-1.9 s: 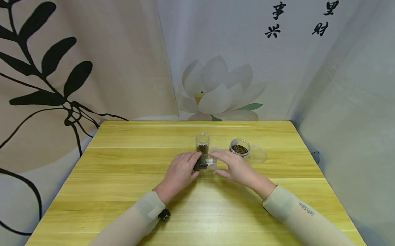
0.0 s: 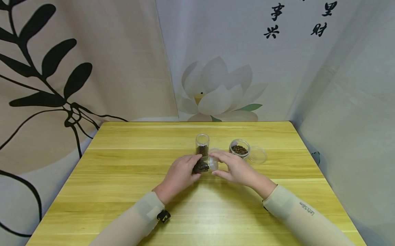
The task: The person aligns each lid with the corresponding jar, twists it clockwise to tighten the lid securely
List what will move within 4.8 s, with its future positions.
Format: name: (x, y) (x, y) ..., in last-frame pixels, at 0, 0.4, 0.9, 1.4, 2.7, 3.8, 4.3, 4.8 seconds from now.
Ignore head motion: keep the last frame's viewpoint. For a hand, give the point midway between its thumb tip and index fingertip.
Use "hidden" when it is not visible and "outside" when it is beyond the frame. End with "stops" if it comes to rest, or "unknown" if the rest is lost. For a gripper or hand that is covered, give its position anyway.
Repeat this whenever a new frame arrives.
clear jar of dark tea leaves: (203, 165) (203, 165) (201, 166) (203, 167) (199, 165) (165, 147) (163, 144) (161, 142)
small translucent screw lid: (215, 163) (215, 163) (213, 164) (216, 164) (210, 160) (163, 138) (161, 135) (159, 133)
left hand: (197, 164) (197, 165) (197, 166) (198, 167) (196, 165) (164, 148) (161, 144) (159, 143)

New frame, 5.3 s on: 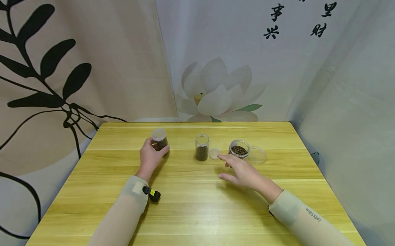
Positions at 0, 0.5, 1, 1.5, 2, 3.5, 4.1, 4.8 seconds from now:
left hand: (159, 142) (158, 143) (158, 143) (159, 144) (153, 144) (197, 148) stops

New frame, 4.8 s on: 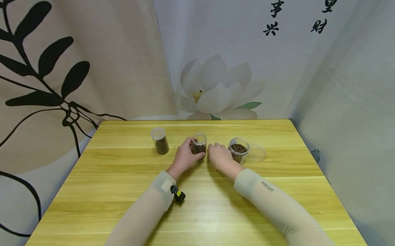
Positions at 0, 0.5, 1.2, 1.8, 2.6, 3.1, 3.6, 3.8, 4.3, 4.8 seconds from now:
clear jar of dark brown grains: (199, 145) (199, 144) (192, 155) (200, 163) (201, 166) (200, 170) (200, 172) (200, 172) (202, 167) (204, 164)
small translucent screw lid: hidden hidden (218, 159) (215, 156) (213, 161) (214, 166) (214, 167) (215, 167) (216, 161) (217, 158)
left hand: (198, 148) (198, 146) (191, 155) (195, 163) (197, 165) (197, 170) (198, 172) (198, 171) (198, 167) (200, 163)
right hand: (208, 152) (208, 152) (212, 158) (209, 154) (205, 161) (206, 166) (206, 168) (207, 167) (207, 162) (208, 157)

